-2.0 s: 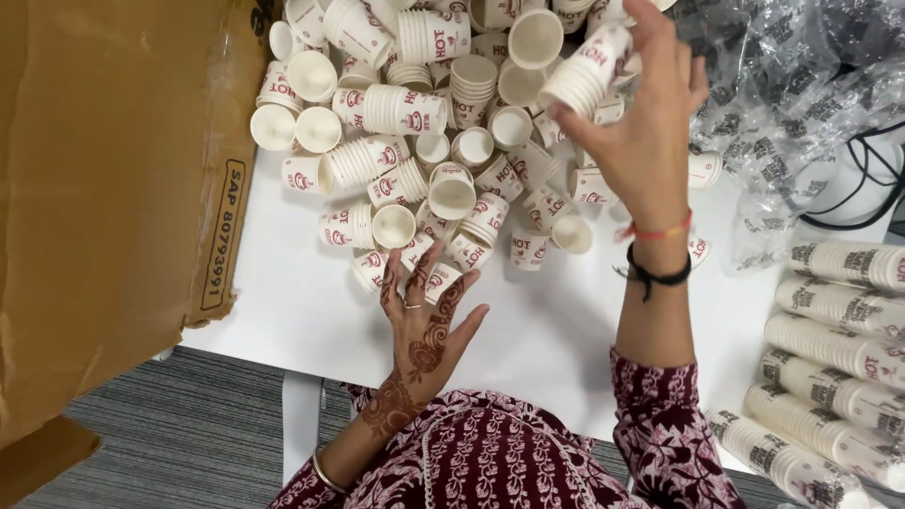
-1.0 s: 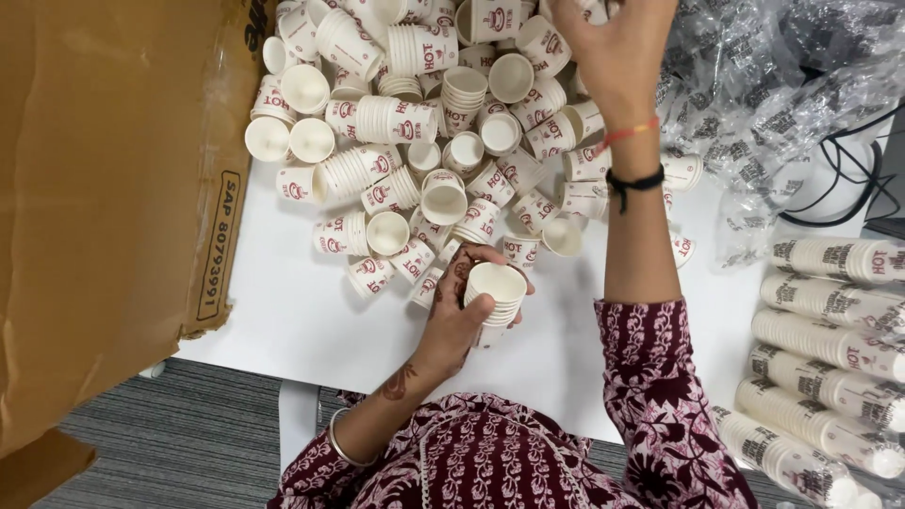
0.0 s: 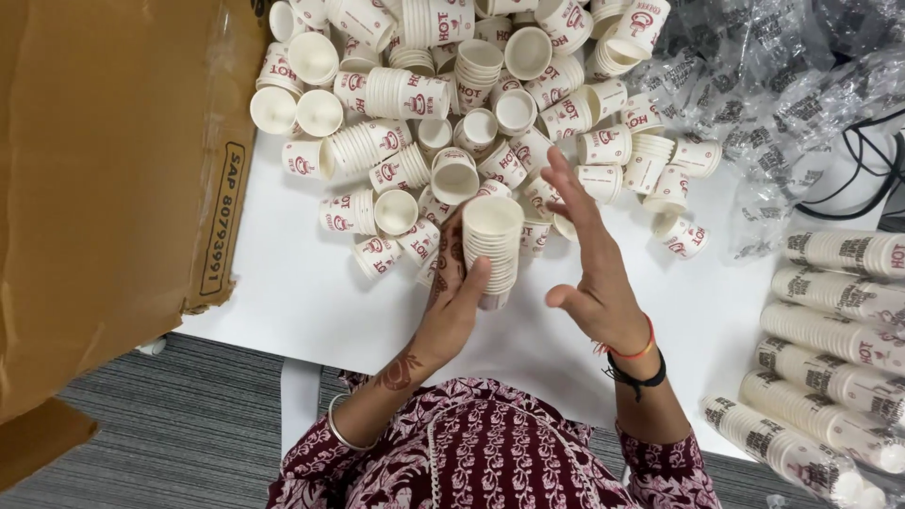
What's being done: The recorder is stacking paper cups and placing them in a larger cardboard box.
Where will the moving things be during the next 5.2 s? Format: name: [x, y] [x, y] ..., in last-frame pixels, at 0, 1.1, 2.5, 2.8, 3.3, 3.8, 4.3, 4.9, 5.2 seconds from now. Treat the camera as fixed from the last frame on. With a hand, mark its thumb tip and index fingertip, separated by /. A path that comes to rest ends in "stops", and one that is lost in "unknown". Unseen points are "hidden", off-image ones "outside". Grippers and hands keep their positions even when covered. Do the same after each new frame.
main stack of paper cups: [492, 257] [530, 253] [533, 282] [533, 282] [533, 282] [572, 323] [563, 302] [551, 255] [528, 247]
short cup stack with a crumpled cup: [348, 213] [342, 206] [494, 290] [505, 293] [541, 287] [660, 289] [618, 295] hidden hidden
left hand: [490, 260]/[473, 205] [381, 225]/[344, 179] [521, 336]/[524, 262] [527, 340]/[528, 258] [495, 317]/[485, 206] [558, 364]/[571, 296] [564, 333]/[561, 275] [482, 258]/[454, 190] [405, 210]/[369, 157]
right hand: [548, 301]/[546, 176] [498, 272]/[549, 226] [510, 311]/[518, 307] [506, 321]/[537, 295] [523, 313]/[563, 275] [661, 291]/[685, 262] [635, 305]/[644, 269] [520, 270]/[580, 220] [523, 260]/[542, 227]

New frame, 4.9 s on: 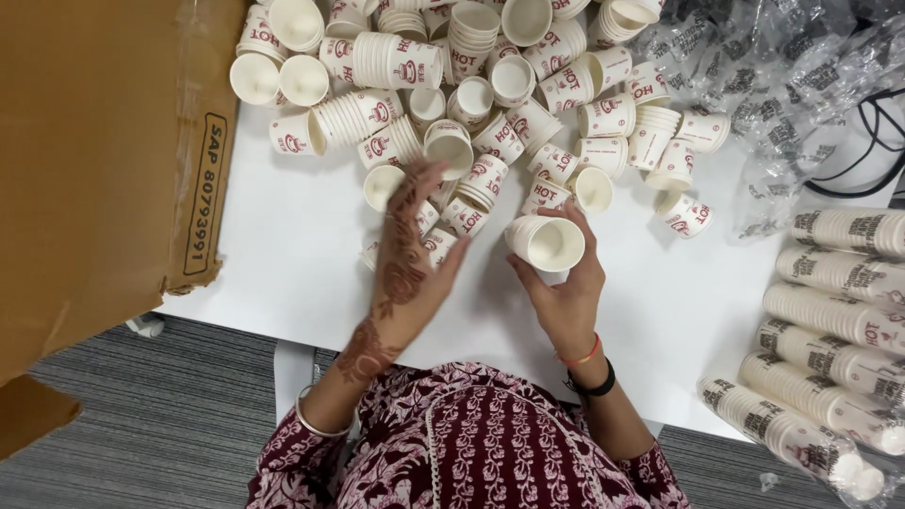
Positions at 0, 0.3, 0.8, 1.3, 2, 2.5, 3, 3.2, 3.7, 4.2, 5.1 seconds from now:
main stack of paper cups: [544, 242] [522, 233] [522, 225] [517, 227] [523, 229] [525, 233] [528, 239] [520, 233] [517, 239] [526, 245] [519, 251]
long stack of paper cups: [355, 117] [355, 117] [357, 115] [359, 114] [443, 200] hidden hidden hidden hidden hidden hidden
short stack of paper cups: hidden hidden hidden hidden [475, 266] [475, 266] [475, 342] [588, 343] [518, 244] [525, 248] [563, 265]
left hand: [472, 245]/[442, 172] [393, 193]/[354, 136] [356, 150]/[325, 86] [359, 149]/[334, 95] [455, 225]/[406, 150] [538, 278]/[530, 201] [537, 271]/[544, 210] [534, 264]/[522, 185] [519, 272]/[523, 207] [544, 291]/[536, 203] [554, 291]/[532, 190]
right hand: [512, 257]/[575, 205] [516, 247]/[537, 213] [519, 243]/[537, 219] [524, 244]/[540, 223] [527, 244]/[556, 217] [514, 312]/[533, 288] [470, 358]/[468, 329] [547, 360]/[618, 332] [498, 266]/[496, 221] [510, 271]/[554, 219] [558, 285]/[607, 219]

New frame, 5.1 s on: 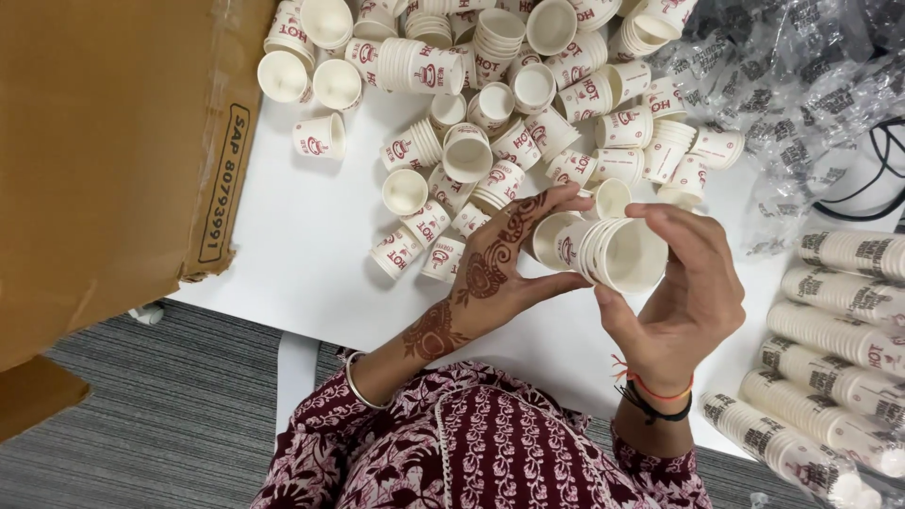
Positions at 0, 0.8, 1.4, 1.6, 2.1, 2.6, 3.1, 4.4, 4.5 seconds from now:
main stack of paper cups: [556, 240] [564, 241] [572, 236] [576, 231] [594, 232] [586, 221] stops
short stack of paper cups: [611, 253] [580, 243] [700, 121] [634, 65] [670, 72] [670, 72] [670, 72] hidden hidden
clear printed plastic sleeve: hidden hidden hidden hidden hidden [775, 92] [838, 123] [591, 63] [600, 63]
left hand: [586, 283]/[570, 180] [575, 286]/[580, 196] [585, 275]/[580, 198] [585, 271]/[577, 195] [593, 270]/[589, 195] [585, 271]/[571, 180] [621, 190]/[605, 99] [583, 7]/outside [596, 26]/outside
right hand: [595, 275]/[651, 210] [565, 275]/[588, 212] [667, 197]/[724, 165] [663, 177]/[690, 153] [699, 142]/[757, 104] [701, 124]/[786, 77] [853, 100]/[874, 101] [563, 94]/[610, 41] [562, 100]/[610, 50]

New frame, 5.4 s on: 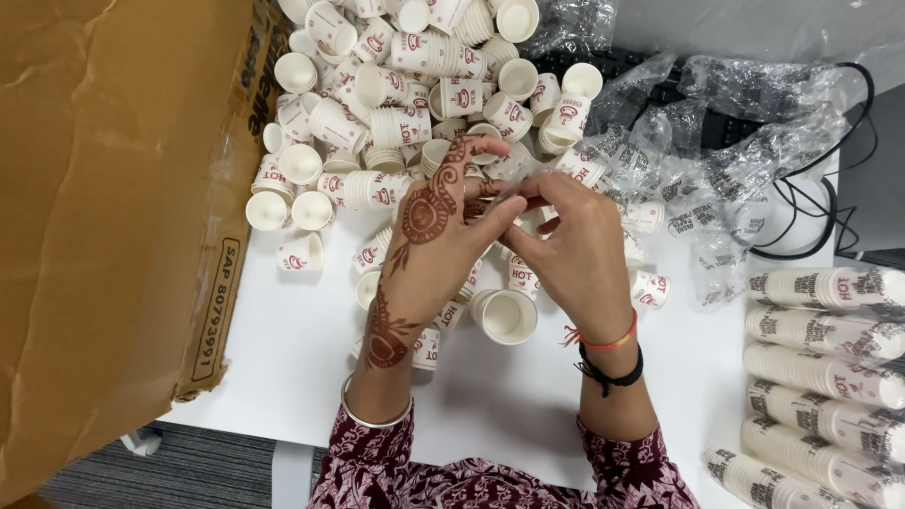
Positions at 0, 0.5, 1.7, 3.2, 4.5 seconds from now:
main stack of paper cups: [505, 315] [505, 315] [494, 325] [502, 320] [624, 163]
clear printed plastic sleeve: [512, 195] [504, 182] [450, 146] [451, 137] [473, 166]
left hand: [515, 201]/[507, 159] [492, 189]/[506, 168] [447, 153]/[430, 144] [462, 178]/[426, 103] [456, 199]/[448, 119]
right hand: [501, 214]/[512, 197] [500, 214]/[515, 209] [506, 340]/[446, 307] [470, 327]/[546, 336] [606, 184]/[780, 244]

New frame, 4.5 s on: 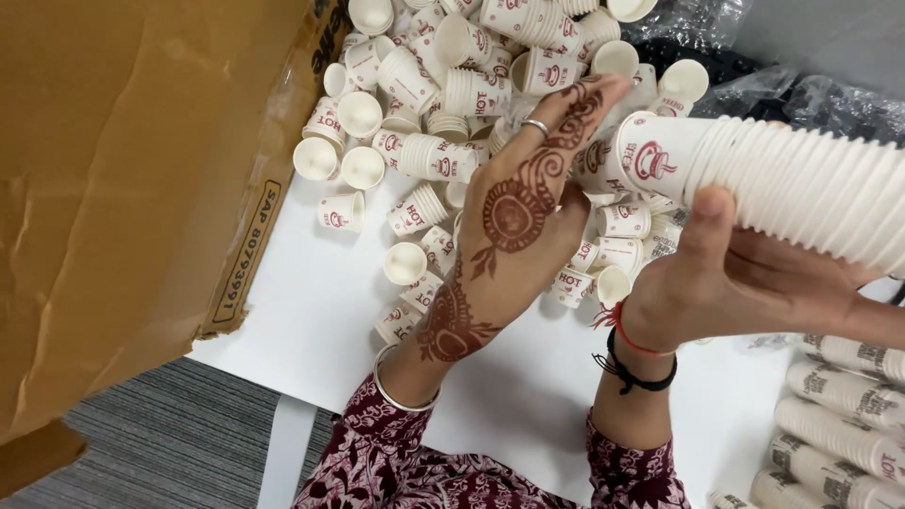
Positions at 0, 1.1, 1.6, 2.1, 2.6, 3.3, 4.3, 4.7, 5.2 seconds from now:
main stack of paper cups: [771, 177] [761, 142] [657, 146] [615, 178] [460, 219] [460, 204] [594, 172] [637, 176] [665, 188]
clear printed plastic sleeve: [601, 148] [598, 162] [584, 165] [588, 187] [447, 227] [451, 215] [594, 175] [644, 172] [678, 184]
left hand: [565, 182]/[594, 91] [586, 193]/[646, 93] [612, 191]/[643, 69] [626, 210]/[657, 114] [604, 204]/[619, 126] [629, 180]/[638, 120] [601, 234]/[603, 116] [639, 240]/[651, 119] [673, 259]/[685, 116]
right hand: [724, 196]/outside [683, 189]/[864, 166] [725, 191]/[732, 131] [657, 180]/[640, 167] [543, 248]/[534, 198] [485, 219]/[504, 169] [628, 185]/[671, 182] [663, 182]/[712, 140] [717, 228]/[824, 154]

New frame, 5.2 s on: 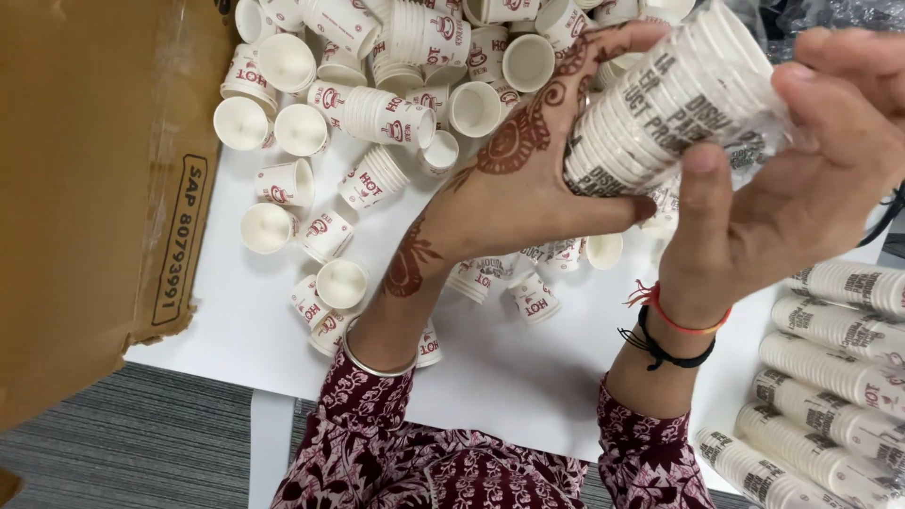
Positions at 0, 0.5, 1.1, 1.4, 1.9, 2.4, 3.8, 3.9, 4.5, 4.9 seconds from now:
main stack of paper cups: [636, 130] [630, 194] [609, 135] [566, 121] [582, 127] [575, 132] [634, 127] [621, 137] [610, 149] [591, 154]
clear printed plastic sleeve: [651, 124] [654, 185] [622, 129] [565, 101] [586, 113] [577, 119] [632, 141] [617, 148] [611, 153] [594, 156]
left hand: [649, 214]/[656, 37] [661, 258]/[687, 81] [652, 168]/[646, 75] [616, 79]/[617, 77] [609, 96]/[615, 82] [615, 91]/[587, 73] [604, 138]/[616, 87] [607, 129]/[600, 56] [626, 216]/[615, 56] [611, 238]/[637, 102]
right hand: [697, 176]/[827, 69] [670, 285]/[752, 90] [614, 239]/[654, 110] [675, 138]/[710, 77] [612, 146]/[642, 100] [545, 182]/[649, 95] [608, 167]/[656, 137] [599, 174]/[624, 150] [623, 192]/[652, 165] [592, 200]/[643, 156]

